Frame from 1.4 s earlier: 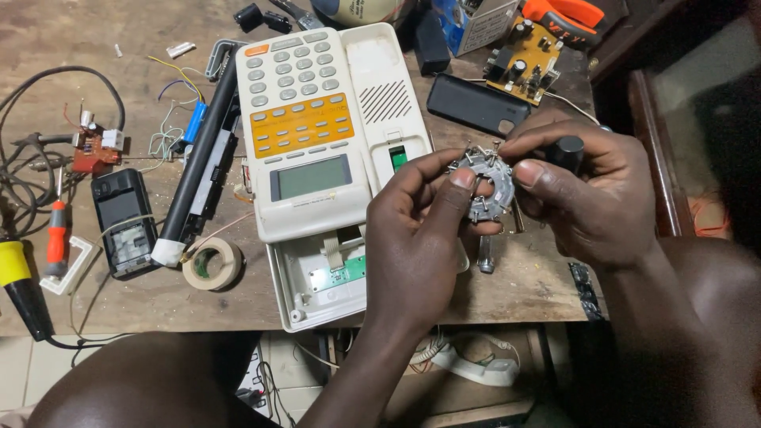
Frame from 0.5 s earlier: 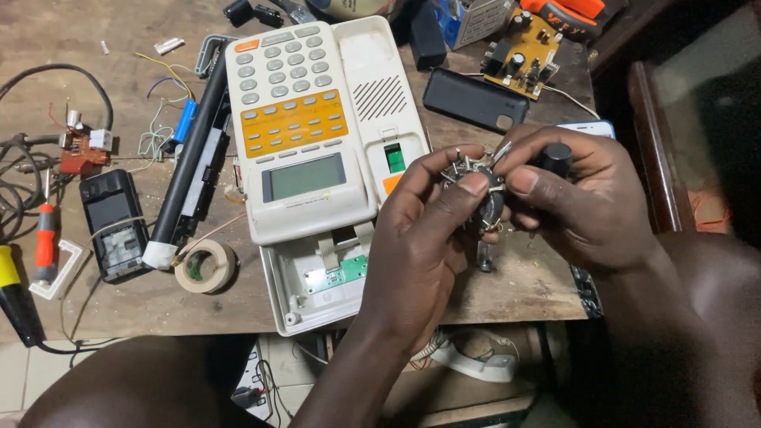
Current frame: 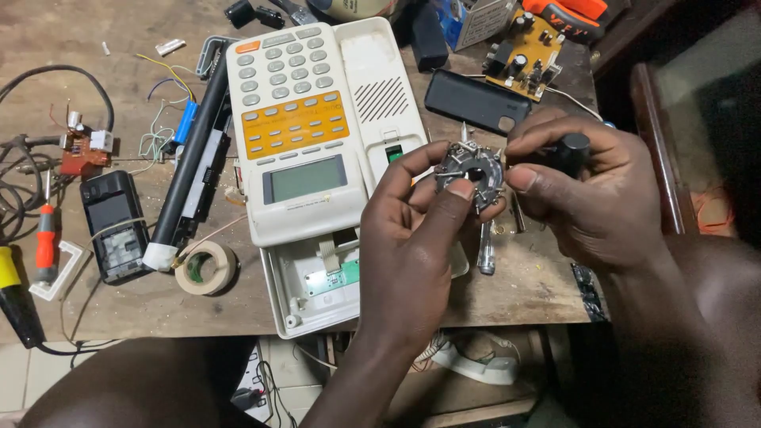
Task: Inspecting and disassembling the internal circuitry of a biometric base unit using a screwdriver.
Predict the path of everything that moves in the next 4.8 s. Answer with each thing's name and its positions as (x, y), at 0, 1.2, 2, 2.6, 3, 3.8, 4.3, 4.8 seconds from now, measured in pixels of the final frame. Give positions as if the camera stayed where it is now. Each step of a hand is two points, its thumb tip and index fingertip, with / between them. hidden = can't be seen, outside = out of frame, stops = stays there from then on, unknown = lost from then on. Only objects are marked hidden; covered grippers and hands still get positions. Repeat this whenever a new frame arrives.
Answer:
ring magnet covered with screws: (472, 176) (434, 152) (275, 140) (434, 193) (428, 208) (404, 225) (427, 184) (448, 167)
black-handled screwdriver: (568, 156) (583, 164) (461, 229) (563, 192) (562, 197) (512, 241) (538, 197) (563, 174)
left hand: (466, 184)/(455, 148) (428, 164)/(408, 121) (206, 131)/(259, 96) (418, 173)/(420, 161) (409, 162)/(426, 172) (340, 158)/(426, 194) (414, 174)/(421, 139) (464, 203)/(430, 109)
right hand: (510, 177)/(514, 154) (524, 173)/(523, 171) (415, 243)/(410, 225) (469, 182)/(503, 177) (466, 200)/(497, 184) (431, 237)/(429, 214) (466, 189)/(469, 174) (491, 165)/(497, 145)

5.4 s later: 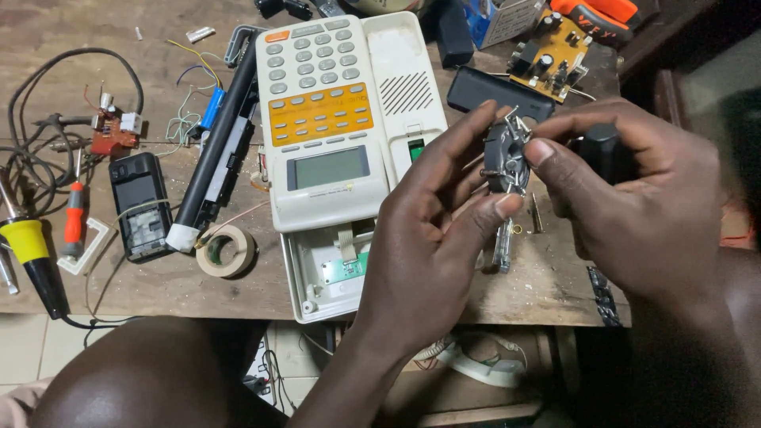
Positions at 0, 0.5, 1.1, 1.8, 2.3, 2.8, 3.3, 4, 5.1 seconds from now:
ring magnet covered with screws: (507, 155) (511, 157) (509, 157) (490, 150) (514, 148) (492, 158) (485, 154) stops
black-handled screwdriver: (601, 155) (609, 154) (635, 162) (601, 164) (587, 162) (541, 157) (546, 156) (459, 246) (501, 220)
small silver screw: hidden hidden (550, 158) hidden hidden hidden hidden (415, 248) (422, 255)
left hand: (514, 203)/(484, 102) (523, 201)/(496, 112) (514, 190)/(484, 112) (508, 186)/(470, 130) (494, 188)/(470, 134) (429, 311)/(400, 277) (386, 285)/(385, 254) (378, 273)/(388, 252) (392, 258)/(403, 242)
right hand: (533, 145)/(540, 139) (533, 151)/(549, 152) (555, 165)/(573, 152) (547, 171)/(543, 174) (535, 157)/(538, 159) (507, 160)/(508, 164) (509, 163)/(519, 149) (426, 258)/(421, 248) (442, 254)/(468, 228)

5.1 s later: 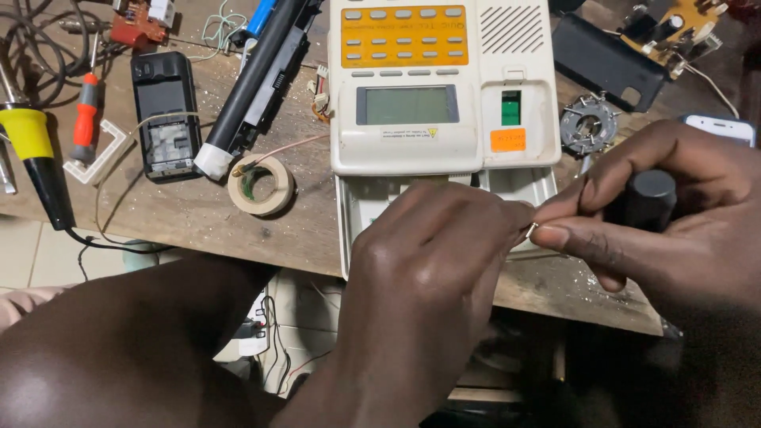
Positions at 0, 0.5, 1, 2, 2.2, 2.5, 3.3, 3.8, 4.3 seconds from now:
black-handled screwdriver: (643, 204) (648, 184) outside outside (723, 160) (611, 176) (557, 198) (551, 202) (552, 195)
small silver screw: (530, 231) (542, 192) (584, 175) (603, 163) hidden hidden hidden hidden hidden
left hand: (497, 229)/(532, 212) (539, 207)/(551, 192) (578, 157)/(568, 122) (603, 167)/(605, 156) (551, 197)/(565, 185) (502, 214)/(528, 189) (450, 246)/(497, 209) (451, 249)/(499, 208) (475, 239)/(535, 178)
right hand: (544, 233)/(590, 208) (551, 187)/(572, 187) outside/(737, 112) outside/(757, 99) (676, 190)/(755, 67) (594, 200)/(639, 115) (536, 222)/(535, 181) (526, 230)/(534, 177) (533, 213)/(526, 137)

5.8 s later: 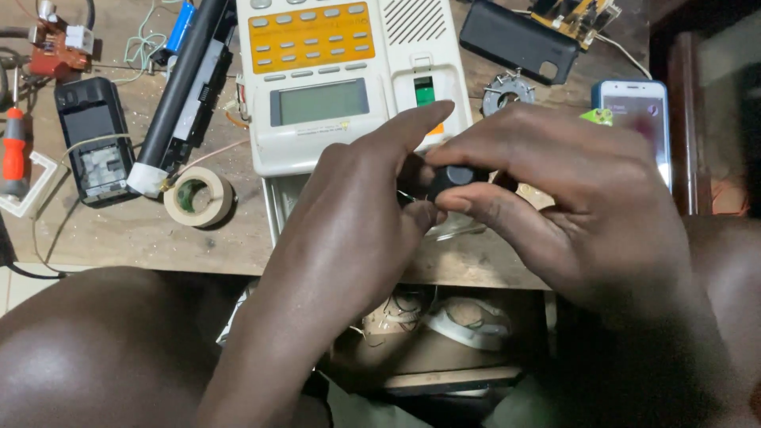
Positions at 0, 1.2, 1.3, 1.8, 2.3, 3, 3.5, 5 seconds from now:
black-handled screwdriver: (452, 181) (471, 176) (468, 171) (464, 178) (454, 194) (464, 178) stops
left hand: (428, 209)/(447, 110) (441, 214)/(450, 185) (438, 208)/(450, 189) (428, 209)/(451, 198) (444, 212)/(451, 187) (444, 207)/(454, 196) (442, 209)/(454, 189) (450, 210)/(459, 184)
right hand: (444, 193)/(428, 151) (439, 180)/(490, 160) (440, 190)/(480, 146) (436, 214)/(437, 155) (449, 212)/(432, 154) (426, 214)/(474, 148) (445, 225)/(446, 146) (428, 203)/(483, 161)

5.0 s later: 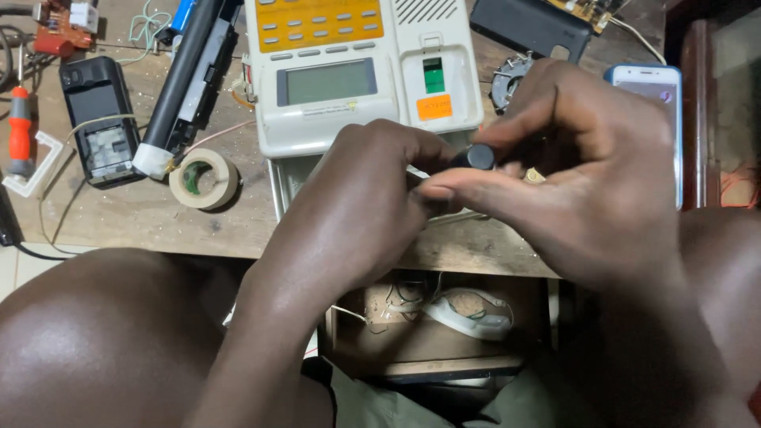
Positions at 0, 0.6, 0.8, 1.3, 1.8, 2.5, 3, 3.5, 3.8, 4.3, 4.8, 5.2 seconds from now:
black-handled screwdriver: (471, 159) (464, 167) (476, 155) (484, 151) (584, 112) (641, 79) (641, 78) (635, 81) (629, 80) (664, 94) (616, 129) (616, 98)
left hand: (454, 193)/(463, 168) (448, 199)/(465, 176) (449, 195)/(469, 177) (438, 196)/(460, 163) (390, 211)/(397, 226) (402, 202)/(404, 208) (405, 198)/(410, 198) (395, 206)/(404, 201) (397, 198)/(409, 197) (488, 156)/(475, 166) (538, 120)/(537, 117) (516, 116)/(529, 122)
right hand: (432, 185)/(489, 142) (434, 205)/(460, 135) (431, 189)/(480, 142) (434, 184)/(476, 135) (513, 140)/(536, 95) (645, 76)/(679, 25) (640, 63)/(678, 34) (641, 64)/(671, 32) (628, 60)/(663, 34) (627, 82)/(628, 71) (555, 110)/(565, 116) (563, 88)/(570, 91)

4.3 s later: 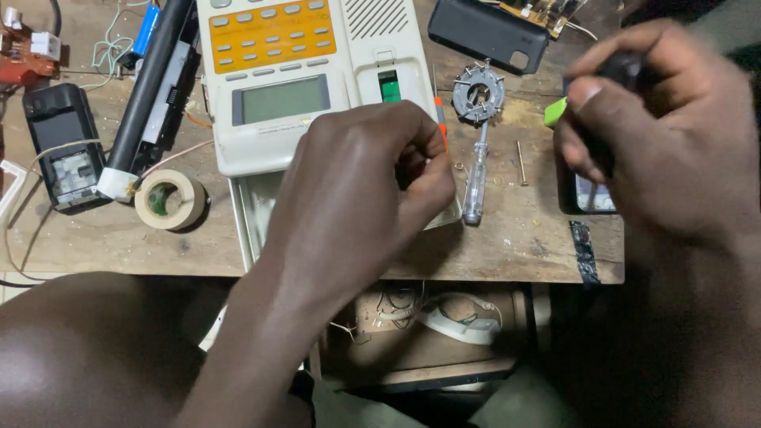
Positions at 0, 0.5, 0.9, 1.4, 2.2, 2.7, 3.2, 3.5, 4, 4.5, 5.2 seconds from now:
black-handled screwdriver: (609, 95) (565, 131) (570, 99) (521, 118) (540, 125) (552, 131) (612, 81) (597, 84) (523, 116) (437, 163) (423, 166)
left hand: (437, 163)/(426, 173) (476, 128)/(481, 123) (451, 126)/(469, 130) (448, 124)/(466, 132) (434, 142)/(455, 135) (471, 155)/(474, 165) (461, 155)/(459, 152) (463, 160)/(460, 159) (429, 172)/(432, 178) (366, 204)/(398, 183) (365, 208)/(399, 166)
right hand: (572, 84)/(574, 74) (507, 114)/(517, 120) (519, 91)/(526, 94) (487, 120)/(501, 121) (496, 134)/(496, 139) (510, 139)/(495, 119) (710, 52)/(605, 52) (703, 53)/(640, 4) (552, 134)/(534, 48) (417, 187)/(405, 113) (400, 188)/(394, 125)

